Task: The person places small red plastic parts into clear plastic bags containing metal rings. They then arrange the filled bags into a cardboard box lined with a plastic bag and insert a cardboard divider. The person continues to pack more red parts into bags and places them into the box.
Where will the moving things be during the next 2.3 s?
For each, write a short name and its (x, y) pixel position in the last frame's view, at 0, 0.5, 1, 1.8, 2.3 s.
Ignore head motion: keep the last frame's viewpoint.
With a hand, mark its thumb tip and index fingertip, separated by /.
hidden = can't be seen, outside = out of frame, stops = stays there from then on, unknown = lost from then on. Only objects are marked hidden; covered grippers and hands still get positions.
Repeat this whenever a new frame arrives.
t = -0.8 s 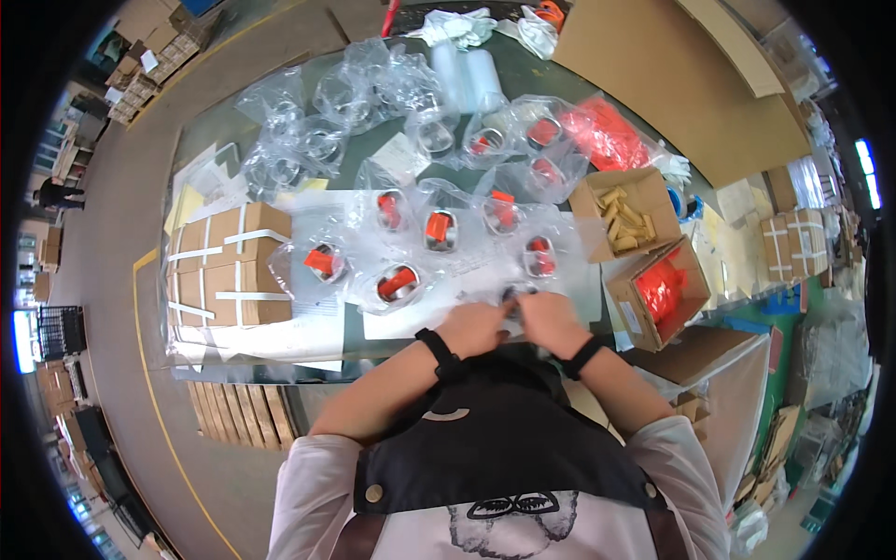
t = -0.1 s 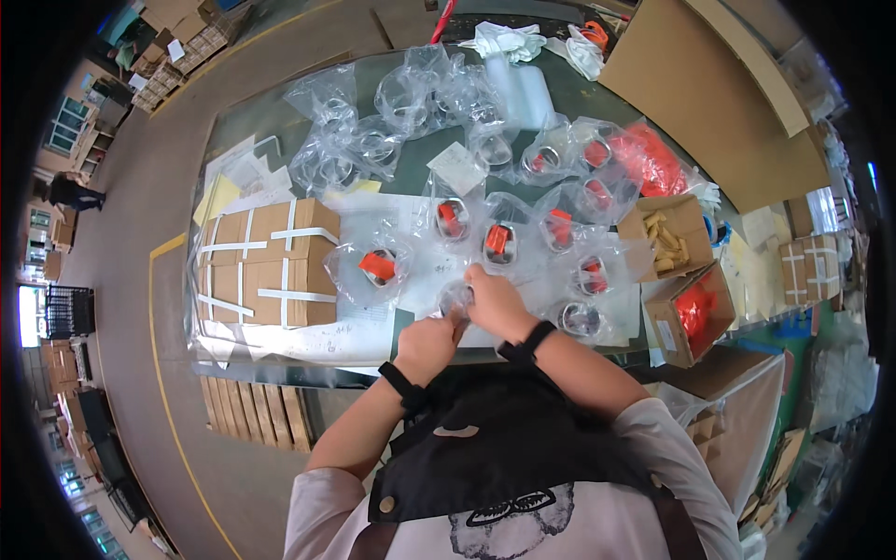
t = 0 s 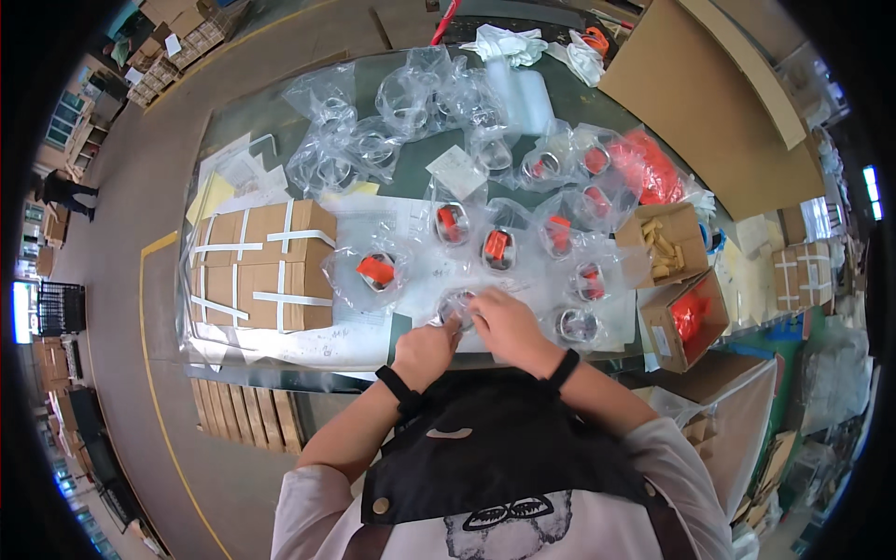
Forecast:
clear bag with metal ring and red part: (456, 309) (501, 321) (502, 312) stops
clear bag with metal ring and red part: (375, 270) (376, 269) (383, 290) (379, 305) (400, 324)
left hand: (458, 337)/(454, 320) (371, 308)/(343, 275) (395, 311)/(385, 287) (375, 329)/(365, 293) (412, 353)/(409, 335)
right hand: (480, 319)/(473, 302) (514, 326)/(507, 322) (402, 292)/(406, 290) (445, 298)/(441, 293) (420, 328)/(413, 295)

